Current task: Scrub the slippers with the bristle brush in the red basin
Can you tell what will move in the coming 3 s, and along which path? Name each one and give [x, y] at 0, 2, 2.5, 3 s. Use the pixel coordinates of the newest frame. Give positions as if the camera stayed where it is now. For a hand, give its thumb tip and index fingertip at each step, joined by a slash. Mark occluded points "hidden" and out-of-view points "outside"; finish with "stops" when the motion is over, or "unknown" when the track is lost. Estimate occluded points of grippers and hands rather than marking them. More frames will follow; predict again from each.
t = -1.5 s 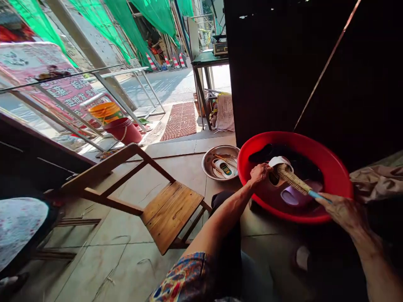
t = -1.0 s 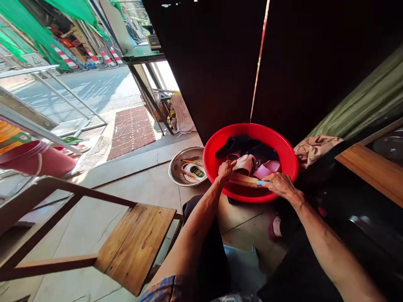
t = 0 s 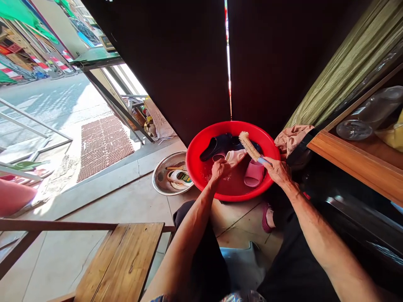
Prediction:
bristle brush with blue handle: [254, 152] [234, 164] [243, 148] [243, 147]
right hand: [263, 164]/[262, 160] [244, 173]/[243, 173] [251, 159]/[250, 155] [253, 157]/[251, 154]

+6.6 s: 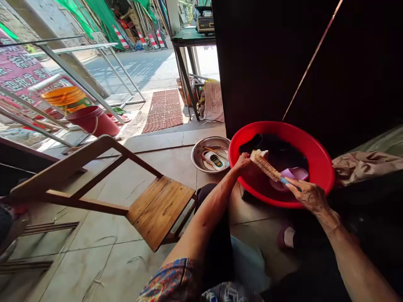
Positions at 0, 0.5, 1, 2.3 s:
cream-white slipper: hidden [257, 164] [262, 161] [269, 151]
bristle brush with blue handle: [274, 173] [274, 185] [295, 175] [295, 159]
right hand: [286, 184]/[281, 178] [292, 192]/[286, 187] [307, 186]/[304, 182] [303, 172]/[300, 170]

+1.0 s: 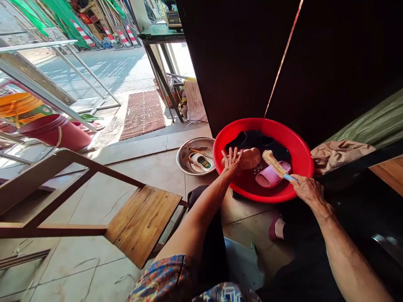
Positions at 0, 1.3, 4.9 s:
cream-white slipper: [247, 159] [253, 148] [233, 140]
bristle brush with blue handle: [278, 169] [277, 154] [262, 174]
left hand: [240, 168]/[241, 151] [245, 166]/[244, 146] [229, 139]/[231, 139]
right hand: [290, 178]/[287, 174] [285, 166]/[283, 163] [284, 185]/[277, 178]

